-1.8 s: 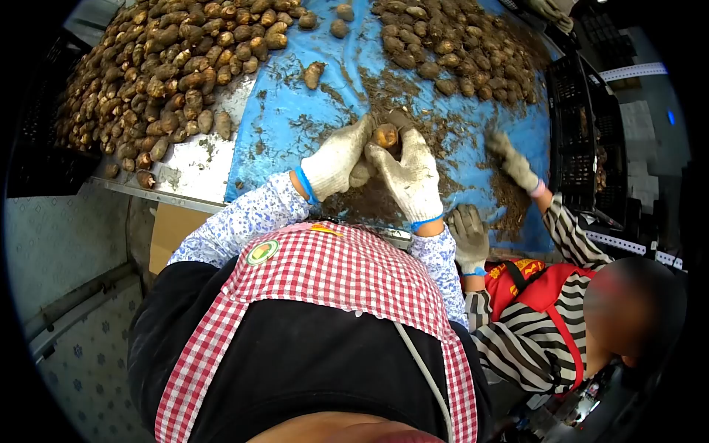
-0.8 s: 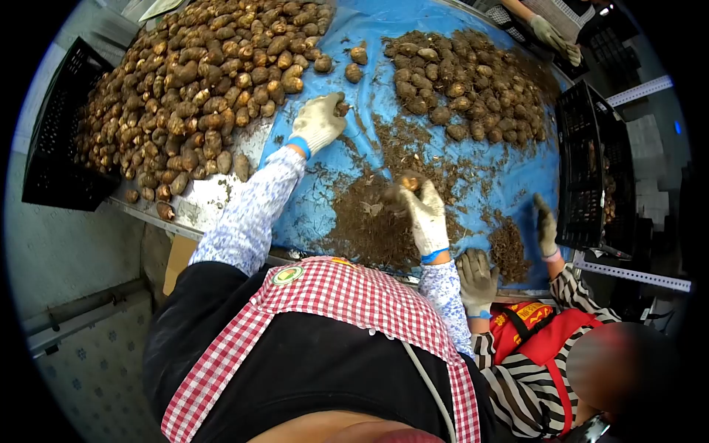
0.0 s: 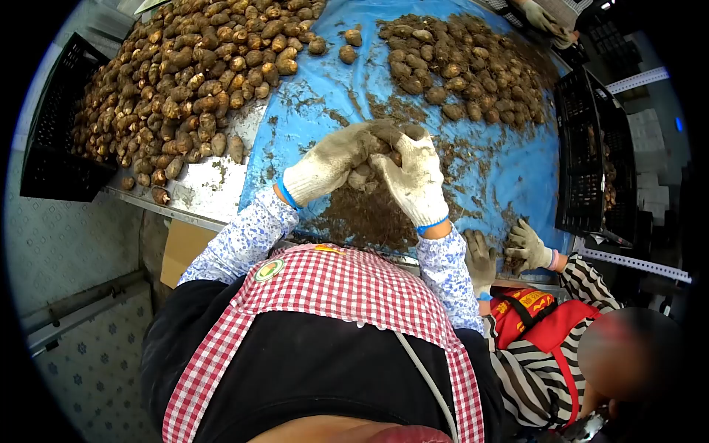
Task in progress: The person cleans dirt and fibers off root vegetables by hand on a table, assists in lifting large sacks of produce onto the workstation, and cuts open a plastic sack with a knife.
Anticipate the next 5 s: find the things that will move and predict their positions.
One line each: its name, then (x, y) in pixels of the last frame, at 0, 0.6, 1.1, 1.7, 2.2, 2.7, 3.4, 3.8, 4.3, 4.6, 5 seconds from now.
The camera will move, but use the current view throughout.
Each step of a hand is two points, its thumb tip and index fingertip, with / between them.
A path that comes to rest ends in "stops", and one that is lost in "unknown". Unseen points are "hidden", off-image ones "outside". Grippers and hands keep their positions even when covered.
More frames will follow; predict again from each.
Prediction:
elongated brown taro root: (379, 145) (359, 153) (343, 154) hidden hidden hidden hidden hidden hidden hidden hidden
muddy taro root: (413, 85) (413, 85) (413, 85) (413, 85) (413, 85) (413, 85) (402, 95) (402, 143) (373, 143) (381, 161) (381, 169)
pile of dirt and fibers: (371, 213) (371, 213) (371, 213) (371, 213) (393, 183) (437, 193) (420, 200) (455, 197) stops
left hand: (372, 145)/(384, 127) (347, 147)/(370, 140) (353, 165)/(358, 146) (214, 48)/(221, 26) (384, 134)/(379, 123) (399, 106)/(389, 100) (370, 187)/(371, 172) (391, 121)/(415, 139) (362, 120)/(392, 137) (376, 137)/(403, 161) (375, 144)/(401, 172)
right hand: (383, 153)/(385, 131) (427, 152)/(407, 147) (378, 174)/(376, 148) (364, 190)/(369, 165) (395, 210)/(392, 181) (468, 176)/(479, 164) (400, 100)/(410, 87) (412, 149)/(419, 127) (385, 172)/(389, 167) (399, 175)/(414, 182) (406, 180)/(409, 175)

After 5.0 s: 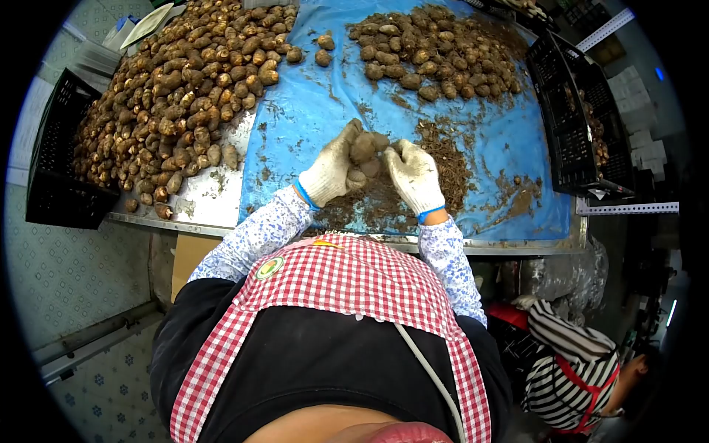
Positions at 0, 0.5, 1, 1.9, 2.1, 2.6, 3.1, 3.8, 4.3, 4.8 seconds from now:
muddy taro root: (363, 147) (372, 158) (400, 166) (384, 160) (384, 159) (376, 135) (379, 140) (381, 157) (353, 156) (362, 156)
left hand: (353, 123)/(381, 144) (362, 166)/(378, 146) (404, 151)/(408, 162) (371, 134)/(394, 153) (371, 136)/(399, 154) (356, 127)/(376, 122) (353, 137)/(371, 129) (368, 143)/(390, 154) (331, 142)/(364, 143) (350, 139)/(373, 142)
right hand: (388, 153)/(390, 149) (379, 175)/(389, 174) (394, 181)/(405, 185) (413, 171)/(413, 171) (401, 167)/(406, 149) (385, 166)/(387, 164) (390, 158)/(393, 162) (386, 168)/(388, 163) (358, 163)/(366, 159) (390, 159)/(392, 153)

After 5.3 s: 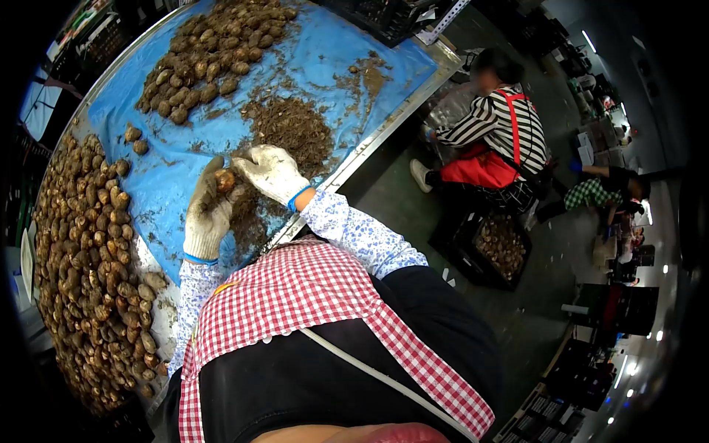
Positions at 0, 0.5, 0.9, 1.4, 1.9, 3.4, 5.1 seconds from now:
woven sack of taro with red stripe: (454, 113) (454, 113) (467, 130) (476, 129) (472, 133) (251, 84) (170, 34)
left hand: (203, 180)/(218, 161) (171, 138)/(156, 125) (432, 139)/(429, 135) (457, 110)/(461, 104) (467, 124)/(456, 119) (155, 103)/(168, 96) (110, 54)/(96, 63)
right hand: (238, 167)/(255, 168) (346, 107)/(347, 113) (440, 180)/(437, 183) (426, 191)/(427, 194) (435, 209)/(431, 212) (300, 138)/(277, 135) (96, 16)/(99, 23)

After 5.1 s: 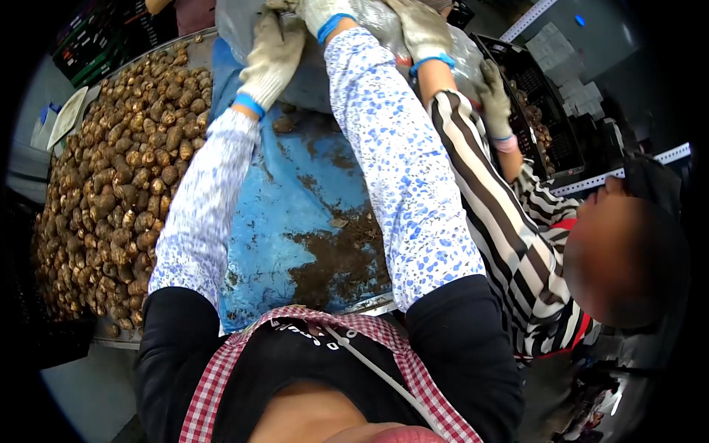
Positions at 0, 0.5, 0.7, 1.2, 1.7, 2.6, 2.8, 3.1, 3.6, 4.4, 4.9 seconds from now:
pile of dirt and fibers: (343, 260) (343, 260) (373, 262) (396, 273) (382, 301) (460, 389) (428, 395) (342, 423) hidden hidden hidden
woven sack of taro with red stripe: (349, 50) (342, 68) (336, 69) (344, 49) stops
left hand: (294, 30)/(270, 21) outside (299, 11)/(287, 6) (374, 212)/(382, 201) (331, 257)/(320, 237) (406, 297)/(416, 287) (398, 374)/(409, 371) (369, 430)/(366, 419) (437, 323)/(434, 324) (474, 257)/(475, 262) (466, 260)/(466, 264)
right hand: outside (342, 162)/(350, 145) (374, 183)/(385, 173) (415, 220)/(419, 216) (374, 249)/(379, 238) (419, 302)/(422, 292) (409, 384)/(404, 373) (344, 436)/(343, 424) (420, 351)/(418, 351) (458, 279)/(459, 272) (455, 289)/(452, 287)

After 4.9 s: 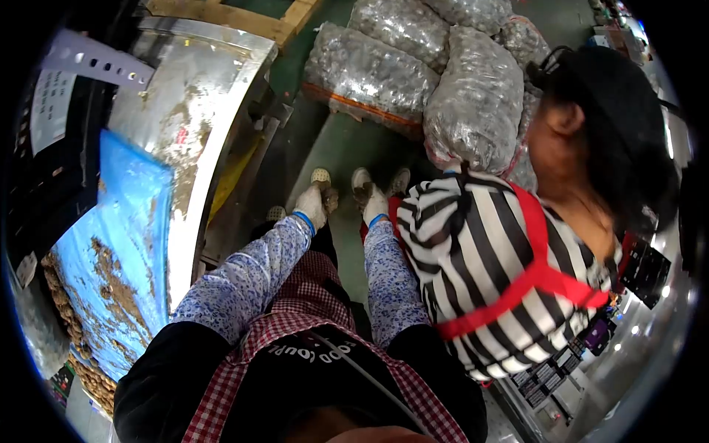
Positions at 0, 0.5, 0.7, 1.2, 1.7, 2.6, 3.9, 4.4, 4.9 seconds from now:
woven sack of taro with red stripe: (474, 100) (474, 100) (474, 100) (446, 93) (448, 95) (396, 165) (337, 283) (290, 405) outside
left hand: (322, 182)/(331, 183) (333, 139)/(345, 146) (356, 132)/(359, 133) (397, 139)/(402, 144) (396, 154)/(398, 149) (338, 194)/(333, 186) (288, 310)/(289, 304) (291, 393)/(295, 388) outside
right hand: (368, 189)/(365, 186) (384, 195)/(379, 188) (395, 185)/(389, 177) (406, 167)/(398, 158) (410, 157)/(396, 146) (354, 188)/(345, 174) (315, 286)/(298, 271) (312, 375)/(295, 362) outside

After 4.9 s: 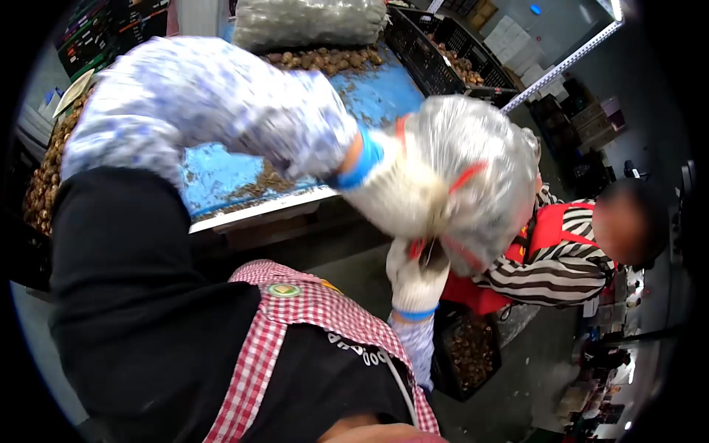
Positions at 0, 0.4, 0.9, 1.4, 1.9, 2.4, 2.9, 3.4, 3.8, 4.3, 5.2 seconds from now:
woven sack of taro with red stripe: (471, 177) (375, 68) (338, 92) (335, 88) (345, 91) (358, 89) stops
blue plastic sheet: (249, 166) (249, 166) (249, 166) (249, 166) (249, 166) (249, 166) (349, 169) (362, 171) (390, 166) (404, 161) (390, 159)
left hand: (405, 227)/(411, 224) (248, 6)/(253, 8) (213, 90)/(210, 92) (212, 91)/(211, 91) (236, 131)/(233, 123) (243, 98)/(242, 111) (241, 94)/(239, 105) (282, 152)/(300, 161) (374, 146)/(390, 150) (378, 124)/(392, 134) (284, 151)/(289, 150)
right hand: (423, 235)/(421, 213) (254, 42)/(246, 50) (403, 166)/(375, 161) (403, 141)/(390, 144) (420, 123)/(413, 126) (402, 176)/(404, 169) (437, 164)/(435, 144) (429, 151)/(424, 148) (434, 147)/(428, 147) (446, 159)/(441, 157) (484, 150)/(479, 146)

